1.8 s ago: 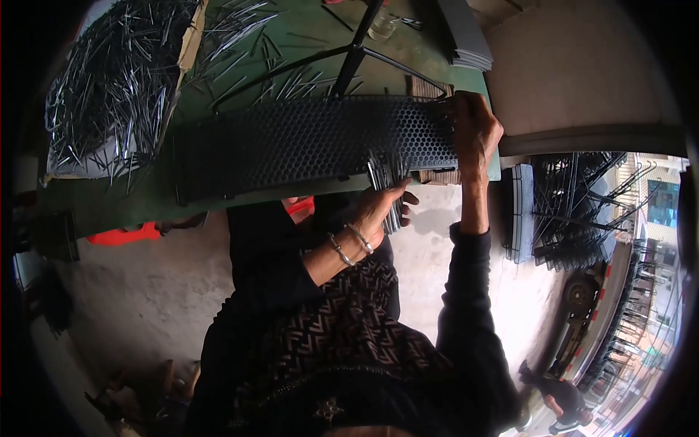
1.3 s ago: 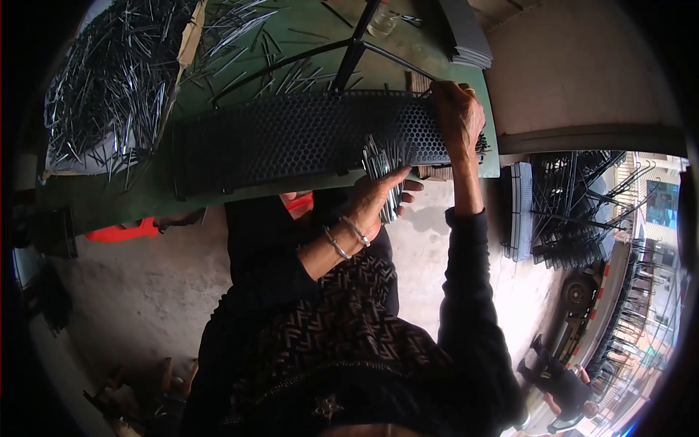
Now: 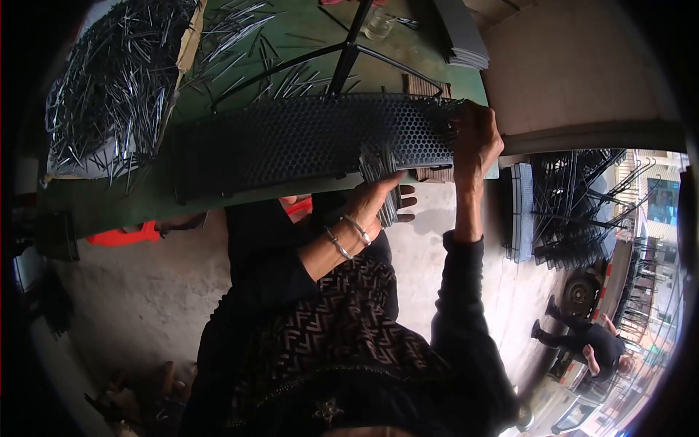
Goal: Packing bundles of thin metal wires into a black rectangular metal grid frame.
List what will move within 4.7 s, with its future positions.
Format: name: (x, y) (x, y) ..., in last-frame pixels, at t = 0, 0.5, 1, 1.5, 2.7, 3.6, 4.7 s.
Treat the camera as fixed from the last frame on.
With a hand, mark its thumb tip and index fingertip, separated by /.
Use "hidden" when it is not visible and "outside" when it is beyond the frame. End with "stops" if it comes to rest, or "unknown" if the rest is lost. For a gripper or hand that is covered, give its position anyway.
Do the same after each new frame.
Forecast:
right hand: (469, 111)/(466, 108) (452, 103)/(452, 96) (448, 102)/(446, 95) (427, 129)/(428, 120) (466, 121)/(464, 119) (422, 157)/(418, 159) (458, 137)/(455, 127)

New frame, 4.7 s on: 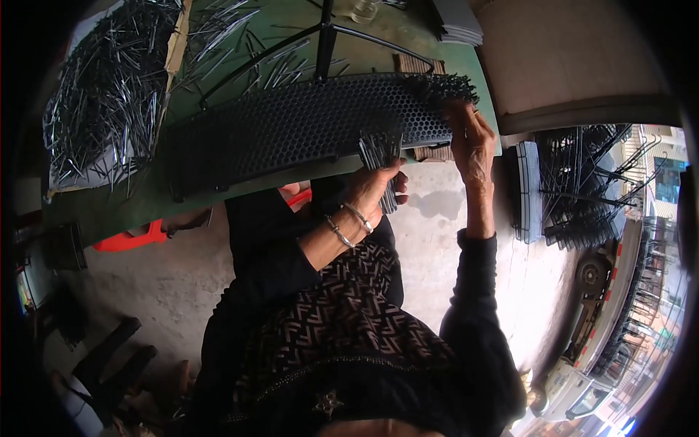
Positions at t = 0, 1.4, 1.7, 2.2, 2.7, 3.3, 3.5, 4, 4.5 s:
bundle of thin metal wires: (382, 166) (383, 169) (380, 164) (388, 170) (388, 171) (387, 170) (386, 169) (390, 168) (392, 177)
left hand: (398, 161)/(404, 164) (411, 168)/(413, 171) (401, 150)/(409, 159) (404, 158)/(413, 165) (404, 162)/(414, 165) (403, 166)/(410, 167) (403, 163)/(410, 166) (411, 161)/(419, 166) (419, 177)/(420, 181)
right hand: (454, 112)/(449, 103) (422, 147)/(420, 149) (472, 131)/(467, 126) (479, 117)/(478, 115) (476, 116)/(476, 113) (462, 110)/(462, 110) (453, 109)/(453, 105) (433, 135)/(431, 129) (432, 154)/(428, 157)

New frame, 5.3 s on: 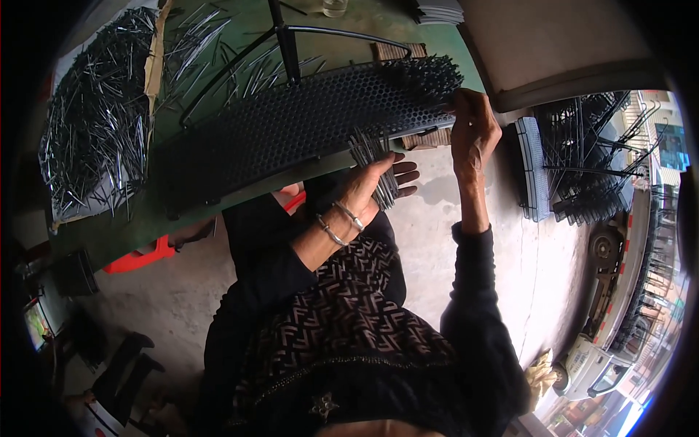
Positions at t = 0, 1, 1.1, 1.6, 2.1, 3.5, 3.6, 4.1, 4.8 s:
left hand: (394, 152)/(405, 155) (393, 152)/(403, 155) (396, 151)/(405, 155) (411, 163)/(415, 161) (392, 153)/(401, 157) (405, 166)/(411, 168) (408, 170)/(413, 173) (397, 146)/(403, 150) (393, 157)/(404, 159)
right hand: (461, 97)/(460, 93) (436, 104)/(437, 91) (435, 107)/(437, 89) (422, 141)/(418, 143) (473, 105)/(469, 102) (440, 123)/(440, 117) (422, 146)/(416, 141) (469, 116)/(468, 111) (455, 108)/(454, 99)

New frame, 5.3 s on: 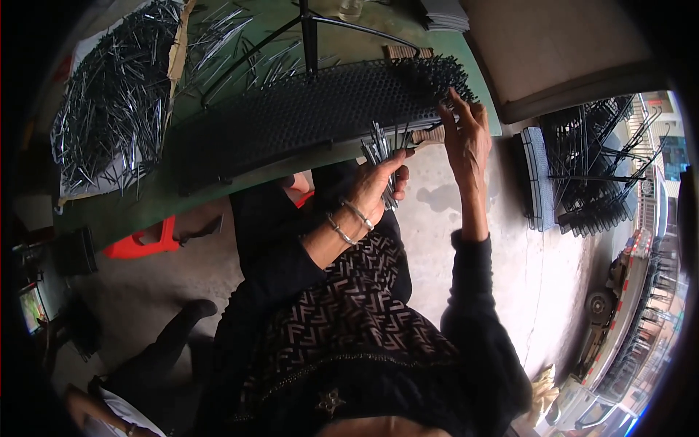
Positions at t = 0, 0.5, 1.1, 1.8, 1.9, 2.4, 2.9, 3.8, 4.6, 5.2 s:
bundle of thin metal wires: (386, 162) (384, 164) (386, 157) (382, 157) (375, 152) (380, 155) (379, 153) (369, 146) (367, 147) (375, 152)
left hand: (405, 151)/(413, 156) (397, 147)/(407, 150) (403, 143)/(413, 150) (403, 146)/(412, 156) (395, 136)/(406, 147) (391, 138)/(400, 146) (390, 142)/(401, 144) (383, 133)/(395, 141) (390, 129)/(397, 134) (388, 141)/(398, 148)
right hand: (447, 105)/(452, 93) (484, 109)/(482, 108) (457, 107)/(461, 96) (420, 126)/(416, 131) (434, 109)/(428, 113) (430, 64)/(432, 60) (428, 62)/(429, 60) (405, 58)/(402, 51) (422, 94)/(415, 92) (421, 64)/(420, 57)

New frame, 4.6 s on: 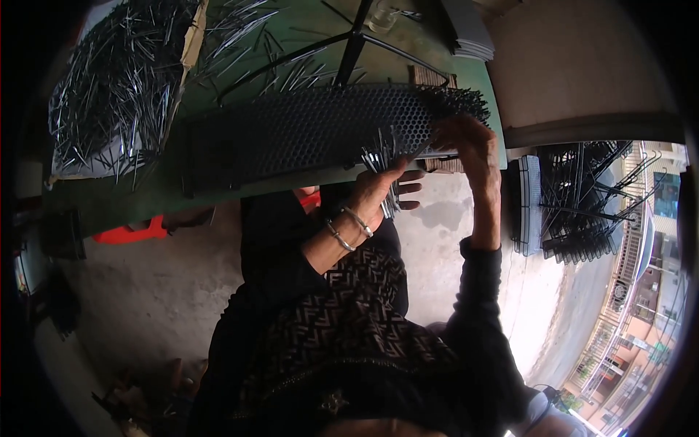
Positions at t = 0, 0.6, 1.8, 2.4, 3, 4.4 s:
bundle of thin metal wires: (384, 172) (390, 176) (391, 180) (388, 183) (397, 187) (396, 183)
left hand: (411, 158)/(415, 162) (405, 167)/(413, 175) (412, 174)/(420, 178) (418, 182)/(424, 183) (417, 172)/(428, 179) (411, 171)/(422, 173)
right hand: (447, 128)/(440, 125) (449, 96)/(449, 88) (430, 150)/(429, 157) (438, 155)/(434, 158) (476, 106)/(476, 102) (464, 105)/(462, 99)

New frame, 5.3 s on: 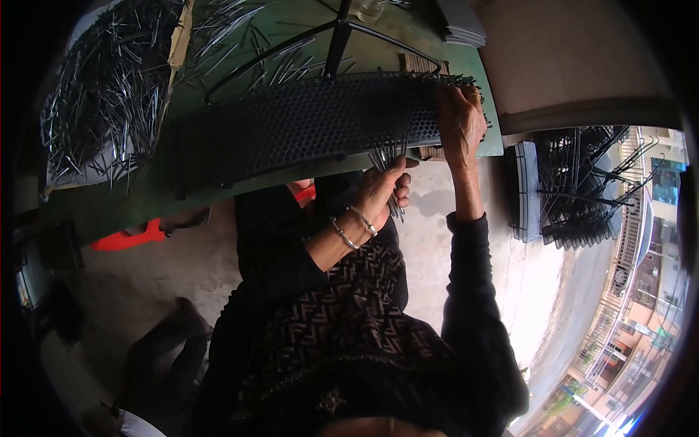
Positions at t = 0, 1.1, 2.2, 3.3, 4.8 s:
bundle of thin metal wires: (390, 175) (390, 174) (390, 176) (388, 176) (366, 162)
left hand: (404, 156)/(416, 166) (414, 153)/(419, 162) (406, 155)/(420, 166) (406, 163)/(417, 174) (386, 147)/(399, 160)
right hand: (441, 92)/(444, 87) (458, 138)/(452, 136) (464, 101)/(463, 96) (454, 107)/(455, 98) (440, 131)/(420, 128)

